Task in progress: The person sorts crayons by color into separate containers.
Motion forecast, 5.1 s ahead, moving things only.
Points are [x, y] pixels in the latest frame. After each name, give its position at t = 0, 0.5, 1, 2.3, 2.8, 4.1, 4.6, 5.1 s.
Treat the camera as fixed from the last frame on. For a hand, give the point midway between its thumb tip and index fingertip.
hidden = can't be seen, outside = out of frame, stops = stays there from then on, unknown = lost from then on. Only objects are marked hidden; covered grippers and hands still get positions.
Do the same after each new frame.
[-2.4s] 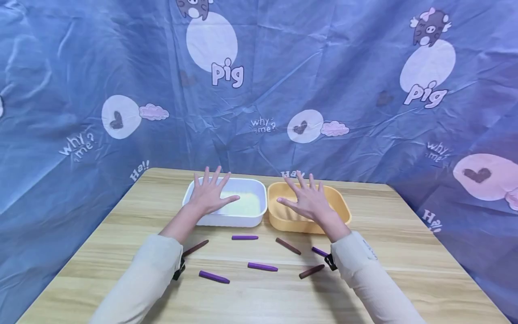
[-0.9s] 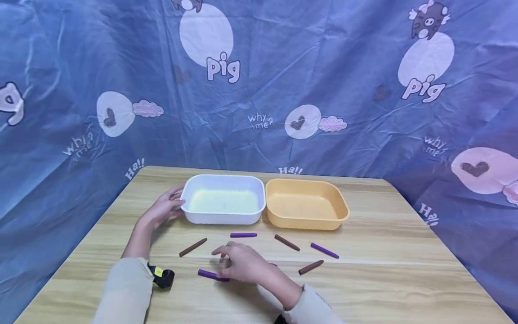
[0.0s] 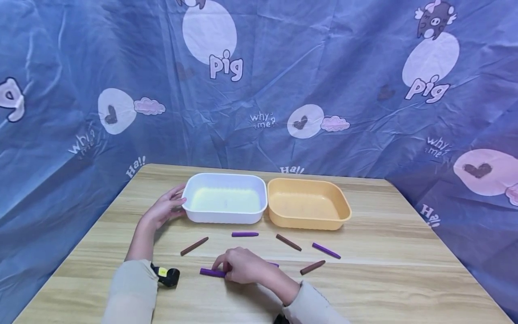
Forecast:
purple crayon: [215, 273] [225, 245] [231, 209] [228, 187] [229, 195] [230, 200] stops
right hand: [224, 278] [235, 248] [241, 210] [238, 188] [239, 195] [242, 197] [256, 223] [265, 250]

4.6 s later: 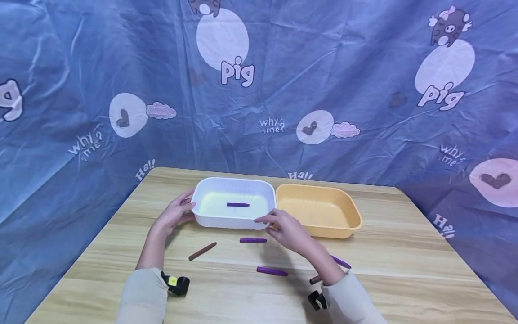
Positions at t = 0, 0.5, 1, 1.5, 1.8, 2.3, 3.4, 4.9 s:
purple crayon: [272, 271] [272, 271] [272, 271] [272, 273] [273, 272] [274, 263] [265, 231] [245, 200]
right hand: [265, 228] [274, 256] [279, 273] [281, 278] [282, 277] [284, 267] [274, 233] [253, 202]

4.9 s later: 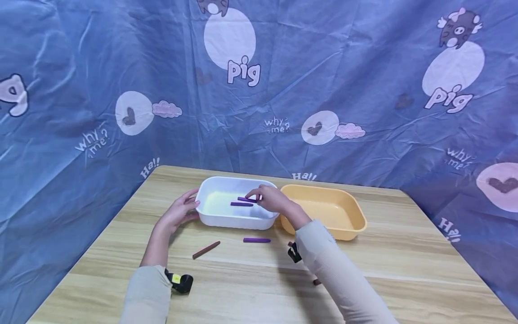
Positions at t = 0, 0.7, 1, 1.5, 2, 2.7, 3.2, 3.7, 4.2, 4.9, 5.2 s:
purple crayon: [257, 240] [257, 240] [257, 240] [257, 240] [257, 240] [257, 240] [256, 240] [256, 241] [255, 238] [253, 217] [248, 209]
right hand: [257, 201] [250, 205] [250, 205] [254, 201] [260, 213] [266, 237] [265, 242] [264, 242] [265, 239] [260, 218] [257, 210]

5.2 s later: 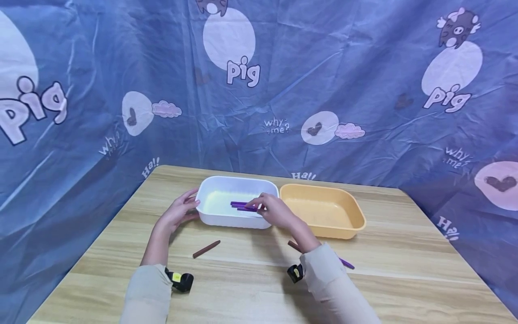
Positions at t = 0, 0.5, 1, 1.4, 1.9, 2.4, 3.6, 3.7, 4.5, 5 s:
right hand: [257, 210] [252, 202] [251, 204] [249, 206] [251, 203] [264, 202] [337, 243] [342, 246] [351, 264] [351, 266]

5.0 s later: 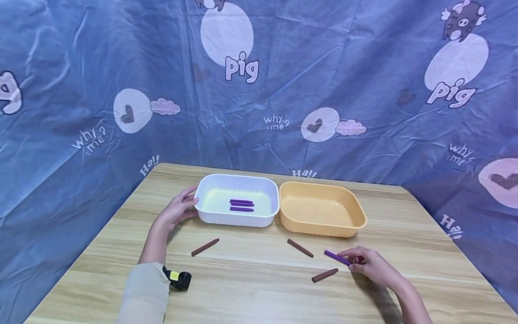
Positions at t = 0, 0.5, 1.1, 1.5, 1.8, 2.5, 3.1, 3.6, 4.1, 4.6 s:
purple crayon: [338, 257] [339, 255] [335, 244] [324, 235] [313, 225] [289, 210] [269, 200] [255, 193] [246, 187] [245, 189]
right hand: [351, 265] [352, 261] [348, 249] [337, 239] [327, 230] [302, 213] [281, 203] [267, 195] [258, 188] [256, 191]

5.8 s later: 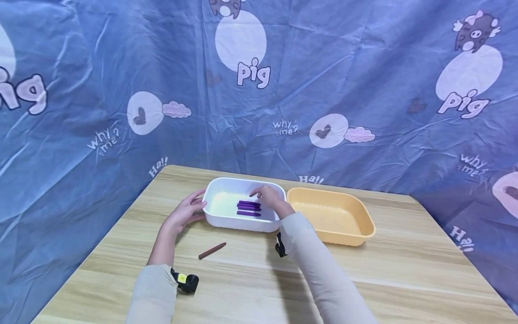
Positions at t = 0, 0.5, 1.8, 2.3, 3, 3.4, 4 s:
right hand: [261, 199] [280, 191] [378, 215] stops

